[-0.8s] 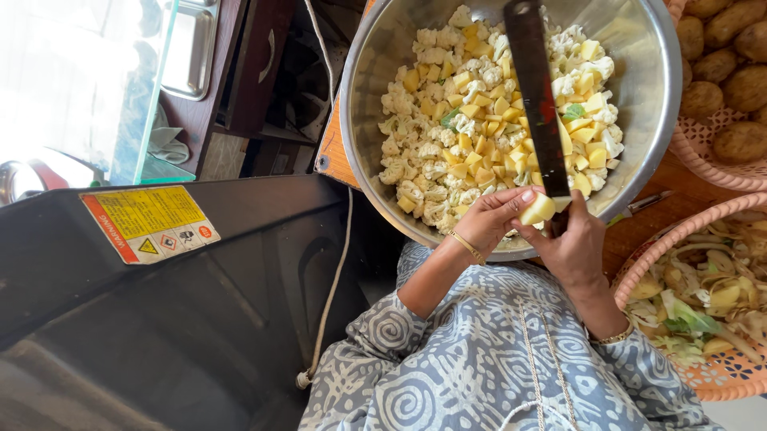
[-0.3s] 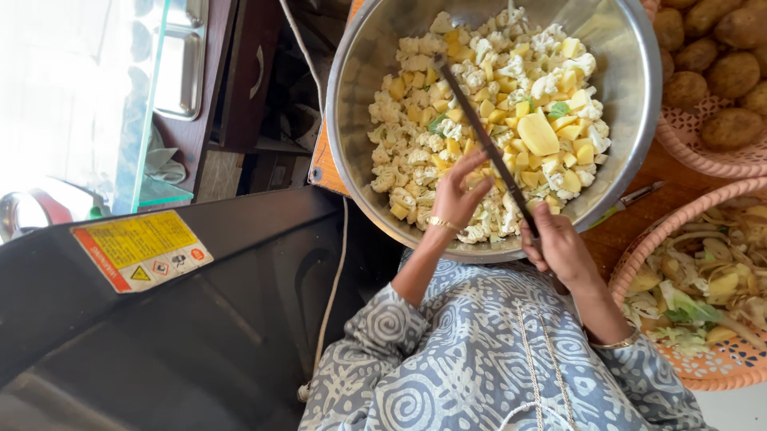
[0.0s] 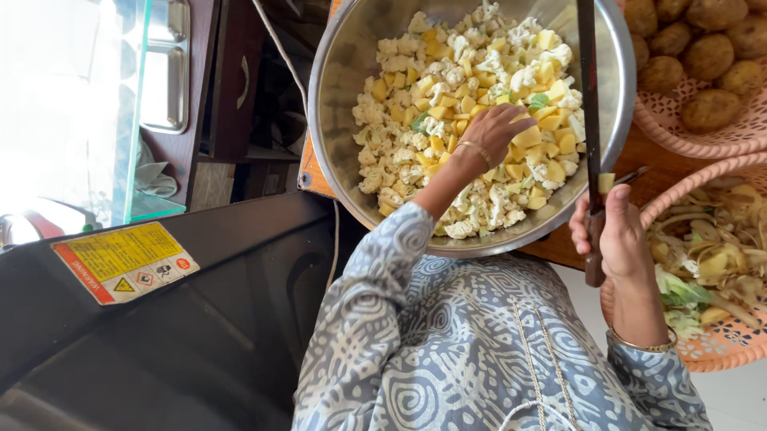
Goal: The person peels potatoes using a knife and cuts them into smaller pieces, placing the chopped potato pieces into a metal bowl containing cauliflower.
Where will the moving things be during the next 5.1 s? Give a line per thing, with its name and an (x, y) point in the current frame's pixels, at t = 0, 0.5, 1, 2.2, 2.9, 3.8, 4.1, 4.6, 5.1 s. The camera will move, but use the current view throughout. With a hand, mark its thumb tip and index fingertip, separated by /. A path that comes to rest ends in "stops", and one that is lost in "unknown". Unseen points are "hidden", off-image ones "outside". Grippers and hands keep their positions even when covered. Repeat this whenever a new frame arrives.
long dark-bladed knife: (591, 132) (620, 121) (514, 115) (470, 147) (513, 130) (497, 136) (527, 116) stops
peeled potato half: (525, 134) (515, 137) (507, 201) (511, 182) (513, 207) (517, 215) stops
left hand: (505, 127)/(536, 115) (519, 158)/(516, 125) (520, 227)/(523, 173) (486, 187)/(492, 166) (509, 202)/(511, 180) (506, 200)/(522, 187) (502, 196)/(518, 180) (504, 197)/(523, 187) (507, 203)/(522, 191)
right hand: (626, 187)/(583, 213) (599, 192)/(599, 189) (506, 218)/(543, 187) (506, 214)/(506, 236) (513, 225)/(534, 202) (502, 231)/(525, 204) (503, 231)/(534, 197) (505, 232)/(538, 206) (502, 232)/(538, 199)

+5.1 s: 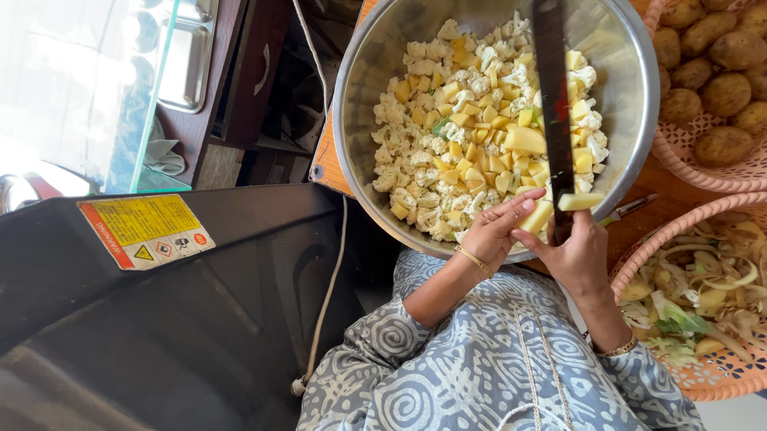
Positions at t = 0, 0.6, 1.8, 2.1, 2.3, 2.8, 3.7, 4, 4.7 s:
long dark-bladed knife: (556, 117) (545, 131) (596, 108) (598, 110) (575, 119) (541, 212) (535, 126) (479, 165) (544, 102)
thick peeled potato slice: (526, 140) (526, 140) (546, 173) (553, 210) (554, 215) (544, 206) (538, 210) (533, 193) (532, 203)
left hand: (522, 205)/(537, 195) (531, 209)/(545, 190) (540, 185)/(550, 147) (560, 238)/(574, 192) (559, 240)/(570, 200) (505, 167)/(543, 157) (521, 202)/(534, 186) (512, 196)/(523, 179) (511, 192)/(530, 187)
right hand: (518, 233)/(555, 203) (520, 232)/(553, 216) (557, 212)/(589, 203) (546, 227)/(591, 193) (542, 229)/(581, 201) (564, 230)/(542, 257) (527, 238)/(566, 196) (521, 222)/(533, 214) (520, 223)/(556, 187)

